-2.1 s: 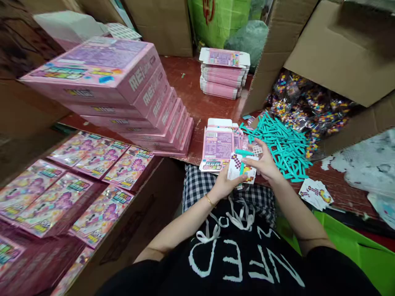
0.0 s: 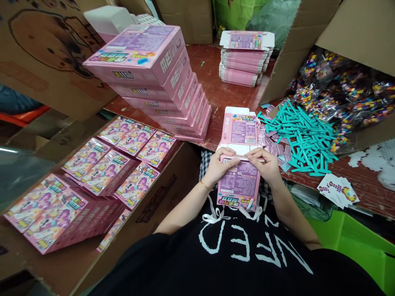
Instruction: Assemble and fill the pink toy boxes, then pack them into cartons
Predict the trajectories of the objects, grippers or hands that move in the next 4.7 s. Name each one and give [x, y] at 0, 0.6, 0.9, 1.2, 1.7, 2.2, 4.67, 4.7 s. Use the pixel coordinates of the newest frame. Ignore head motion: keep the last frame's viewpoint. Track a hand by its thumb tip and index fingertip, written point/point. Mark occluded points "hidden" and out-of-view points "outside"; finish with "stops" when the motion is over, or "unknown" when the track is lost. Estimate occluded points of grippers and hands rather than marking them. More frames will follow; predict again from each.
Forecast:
pink toy box: [239, 183] [240, 178] [236, 153] [132, 10] [129, 30] [129, 30] [128, 38] [126, 38]
stack of pink toy boxes: [162, 89] [162, 89] [162, 89] [162, 89] [162, 89] [162, 89] [164, 102] [163, 102]
left hand: [240, 161]/[232, 157] [243, 161]/[232, 152] [189, 130]/[190, 118] [166, 141]/[158, 134] [170, 128]/[148, 115] [156, 61]/outside [202, 136]/[163, 132] [202, 136]/[162, 131]
right hand: [248, 157]/[250, 160] [249, 168]/[242, 154] [255, 134]/[252, 116] outside [180, 3]/[188, 20] [249, 145]/[246, 142] [208, 98]/[202, 102] [208, 98]/[202, 102]

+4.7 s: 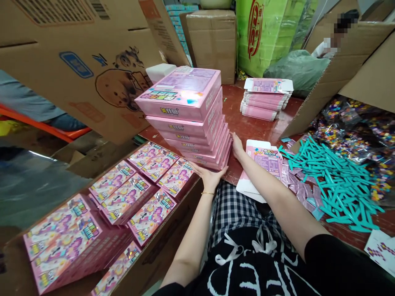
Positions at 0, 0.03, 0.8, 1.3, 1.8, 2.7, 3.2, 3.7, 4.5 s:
pink toy box: [182, 90] [181, 91] [186, 91] [185, 92] [185, 90] [199, 82] [213, 73] stops
stack of pink toy boxes: [197, 136] [196, 136] [199, 134] [202, 135] [205, 135] [195, 121] [187, 111] stops
pink toy box: [265, 162] [265, 162] [265, 162] [265, 162] [265, 162] [265, 162] [261, 167] [307, 193] [286, 217]

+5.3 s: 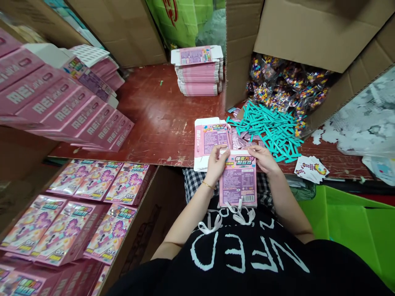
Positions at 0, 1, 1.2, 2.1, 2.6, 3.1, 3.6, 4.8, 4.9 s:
pink toy box: [238, 179] [240, 182] [234, 160] [233, 172] [211, 152] stops
bag of colorful beads: hidden hidden hidden hidden [279, 97] [258, 99] [256, 164] [252, 156] [252, 158]
pattern card with white pegboard: hidden hidden hidden hidden hidden hidden hidden [353, 123] [341, 141]
left hand: [230, 152]/[228, 151] [241, 159]/[235, 157] [215, 144]/[211, 145] [234, 172]/[225, 163] [210, 146]/[200, 138] [222, 152]/[220, 142] [261, 172]/[254, 171] [257, 163]/[251, 159] [256, 163]/[252, 157]
right hand: [248, 150]/[247, 149] [249, 160]/[251, 159] [250, 175]/[247, 157] [251, 134]/[253, 132] [270, 99]/[273, 96] [259, 101]/[259, 107] [309, 161]/[320, 159] [347, 126]/[350, 127] [329, 137]/[332, 137]

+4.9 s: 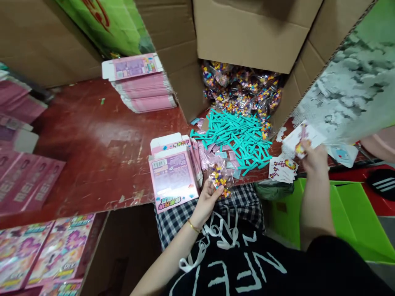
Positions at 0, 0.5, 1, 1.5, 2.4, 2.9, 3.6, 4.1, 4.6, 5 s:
pink toy box: [174, 178] [174, 178] [174, 178] [174, 178] [194, 218] [194, 223] [191, 265] [184, 227] [186, 231] [176, 238]
bag of colorful beads: [220, 178] [219, 205] [216, 203] [190, 172] hidden hidden hidden hidden hidden hidden
pattern card with white pegboard: [302, 141] [214, 186] [204, 186] [186, 153] [180, 182] [176, 195] hidden hidden hidden hidden
teal plastic tool: hidden [243, 148] [210, 184] [190, 152] [196, 178] [193, 180] [182, 188] [173, 194] [177, 207] hidden
left hand: [224, 186]/[221, 176] [220, 197]/[219, 186] [207, 196]/[212, 179] [187, 189]/[156, 174] [183, 219]/[177, 210] [181, 227]/[174, 216] outside/[137, 279] [175, 233]/[167, 221] [176, 226]/[169, 212] [172, 224]/[148, 203]
right hand: [291, 139]/[295, 137] [241, 148]/[244, 143] [220, 186]/[209, 192] [181, 150]/[186, 137] [185, 175]/[196, 166] [186, 196]/[191, 177] unknown

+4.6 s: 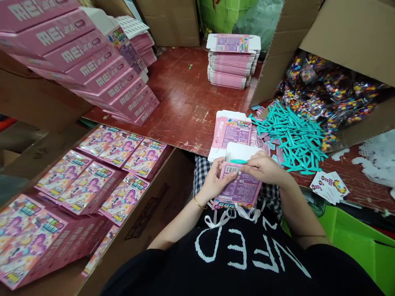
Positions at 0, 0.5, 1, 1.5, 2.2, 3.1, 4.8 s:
pink toy box: [239, 183] [236, 181] [231, 182] [234, 185] [180, 135] [177, 133] [177, 133]
pink toy box: [235, 132] [235, 132] [235, 132] [235, 132] [232, 137] [240, 180] [251, 191]
left hand: [237, 174]/[228, 163] [233, 171]/[218, 148] [229, 163]/[219, 154] [226, 157]/[225, 165] [181, 128]/[172, 122] [237, 173]/[235, 158] [243, 184]/[239, 157]
right hand: [241, 168]/[247, 172] [235, 163]/[228, 156] [238, 170]/[249, 154] [243, 160]/[238, 160] [233, 129]/[238, 118] [258, 154]/[264, 140] [281, 188]/[281, 192]

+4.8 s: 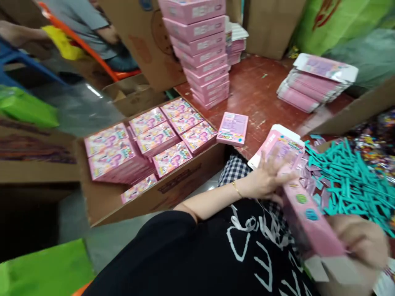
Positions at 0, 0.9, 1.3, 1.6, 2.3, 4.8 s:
pink toy box: [309, 218] [291, 190] [294, 191] [294, 191] [295, 191] [301, 160]
small pink packet: hidden [311, 181] [325, 176] [328, 176] [345, 172] hidden
left hand: [293, 204]/[297, 177] [281, 195]/[271, 176] [284, 194]/[276, 177] [285, 193]/[276, 178] [285, 194]/[276, 177] [359, 150]/[354, 144]
right hand: [337, 235]/[327, 238] [304, 185]/[312, 181] [330, 177]/[330, 179] [340, 175]/[337, 178] [348, 173]/[347, 173] outside

